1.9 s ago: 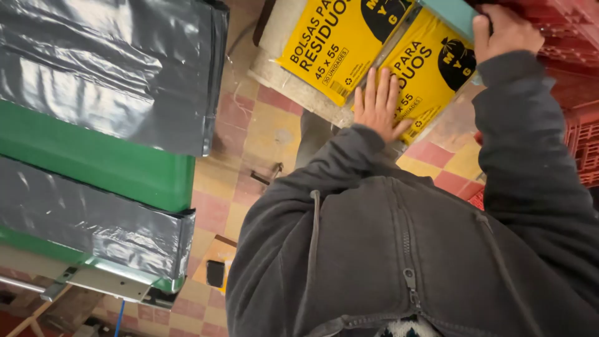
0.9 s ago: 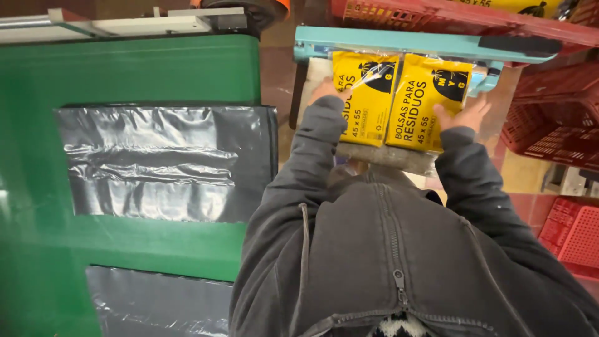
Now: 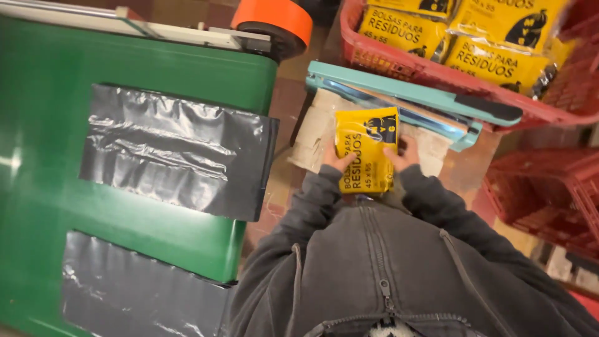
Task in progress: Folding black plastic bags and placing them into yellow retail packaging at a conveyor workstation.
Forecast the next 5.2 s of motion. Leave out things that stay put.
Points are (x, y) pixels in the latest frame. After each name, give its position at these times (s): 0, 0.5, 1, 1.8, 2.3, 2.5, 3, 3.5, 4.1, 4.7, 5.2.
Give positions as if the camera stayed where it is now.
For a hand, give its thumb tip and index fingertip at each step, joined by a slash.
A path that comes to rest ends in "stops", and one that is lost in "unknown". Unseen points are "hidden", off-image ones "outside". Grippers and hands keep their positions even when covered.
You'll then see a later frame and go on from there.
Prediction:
stack of black plastic bags: (180, 150) (180, 150) (156, 139) (150, 124) (156, 117) (133, 131) (144, 149) (157, 150) (204, 134) (166, 157) (165, 170)
left hand: (355, 153)/(344, 139) (265, 193)/(237, 167) (218, 195)/(213, 186) (156, 159)/(161, 157) (149, 159)/(157, 163) (150, 157)/(158, 163) (149, 150)/(143, 147) (196, 200)/(164, 177) (178, 142)/(206, 155) (172, 179)/(159, 180) (172, 310)/(150, 307)
right hand: (388, 148)/(393, 136) (386, 113)/(381, 108) (299, 74)/(304, 80) (210, 78)/(218, 75) (169, 65)/(162, 50) (142, 79)/(134, 74) (183, 158)/(170, 137) (199, 115)/(187, 86) (260, 138)/(257, 133) (221, 160)/(223, 151) (192, 253)/(165, 262)

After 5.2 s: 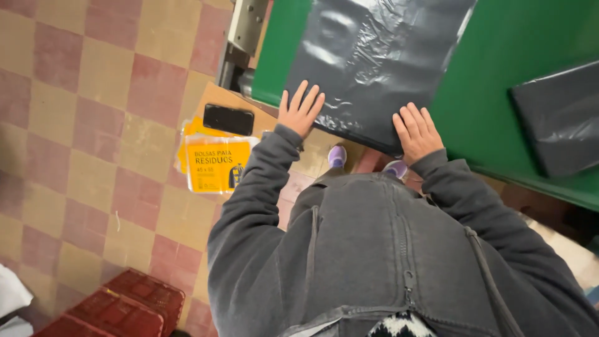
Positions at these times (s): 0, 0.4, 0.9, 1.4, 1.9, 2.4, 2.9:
stack of black plastic bags: (374, 61) (402, 52) (412, 11) (401, 28) (398, 32) (393, 63) (399, 75)
left hand: (313, 115)/(324, 94) (330, 81)/(331, 70) outside/(339, 2) (341, 11)/(327, 24) (340, 22)/(327, 32) (323, 12)/(317, 6) (352, 119)/(348, 109)
right hand: (403, 138)/(398, 112) (445, 121)/(447, 111) outside outside outside (413, 103)/(420, 76) (360, 121)/(359, 98)

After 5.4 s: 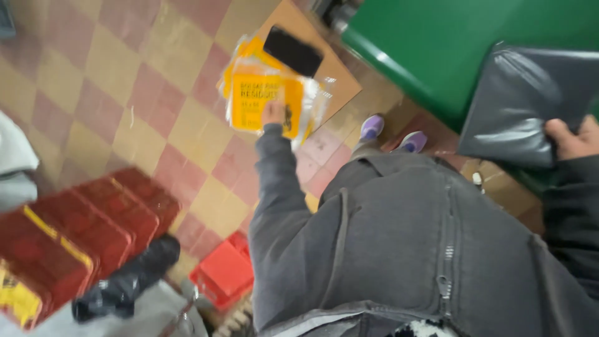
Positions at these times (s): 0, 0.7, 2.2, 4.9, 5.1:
stack of black plastic bags: (529, 105) (576, 157) (496, 144) hidden hidden
yellow printed packaging sleeve: (265, 101) outside outside (490, 44) (490, 44)
yellow printed packaging sleeve: hidden (314, 111) (314, 111) (270, 109) (359, 51)
left hand: (280, 98)/(280, 99) (573, 77)/(568, 72) outside (296, 102)/(296, 101) (420, 84)/(421, 81)
right hand: (556, 127)/(566, 129) (590, 182)/(594, 167) (520, 138)/(530, 133) unknown

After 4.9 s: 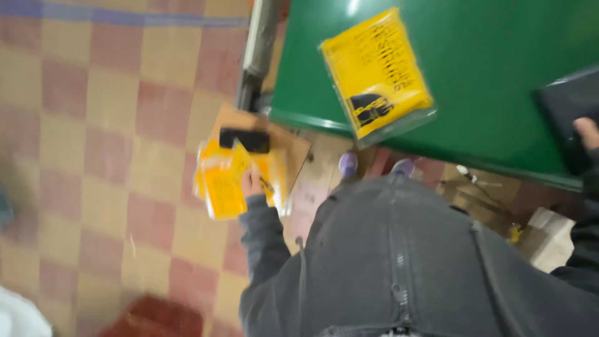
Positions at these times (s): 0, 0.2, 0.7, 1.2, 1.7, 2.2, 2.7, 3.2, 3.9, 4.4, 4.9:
stack of black plastic bags: hidden (581, 109) outside outside outside (578, 135) (552, 119) (555, 132) hidden hidden hidden
yellow printed packaging sleeve: (243, 180) (295, 107) (528, 42) (531, 30) (537, 29) (575, 32) (537, 30) (545, 82) (384, 48) (387, 50) (480, 58)
left hand: (259, 166)/(259, 165) (336, 114)/(336, 111) (527, 87)/(530, 75) (539, 78)/(536, 74) (547, 76)/(545, 71) (587, 87)/(593, 77) (476, 93)/(469, 96) (482, 112)/(478, 120) (387, 74)/(378, 60) (420, 77)/(403, 27) (470, 95)/(489, 26)

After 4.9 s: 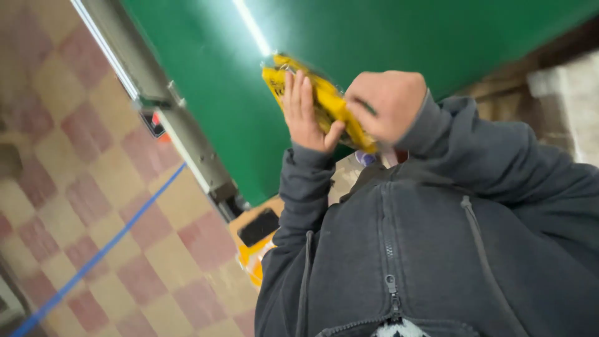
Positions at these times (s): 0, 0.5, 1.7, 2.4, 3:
yellow printed packaging sleeve: hidden hidden (567, 107) outside (588, 103)
yellow printed packaging sleeve: (320, 103) outside outside outside outside
left hand: (347, 116)/(307, 78) (583, 160)/(598, 139) outside outside outside
right hand: (351, 105)/(352, 100) outside outside outside outside

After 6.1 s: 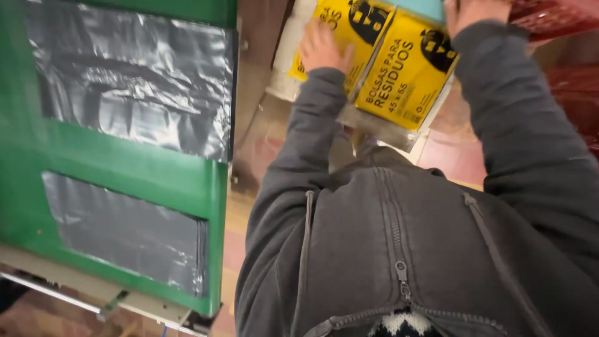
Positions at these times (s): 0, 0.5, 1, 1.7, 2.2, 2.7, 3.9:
yellow printed packaging sleeve: (344, 39) (362, 62) (360, 81) hidden hidden hidden hidden
yellow printed packaging sleeve: (408, 70) (428, 83) (448, 95) outside hidden hidden hidden
stack of black plastic bags: (133, 80) (133, 80) (133, 80) (133, 80) (133, 80) (146, 96) (145, 100)
left hand: (356, 47)/(329, 24) (350, 56)/(333, 40) (340, 79)/(342, 69) (346, 55)/outside (220, 144)/(210, 130) (204, 165)/(198, 156) (127, 146)/(134, 149)

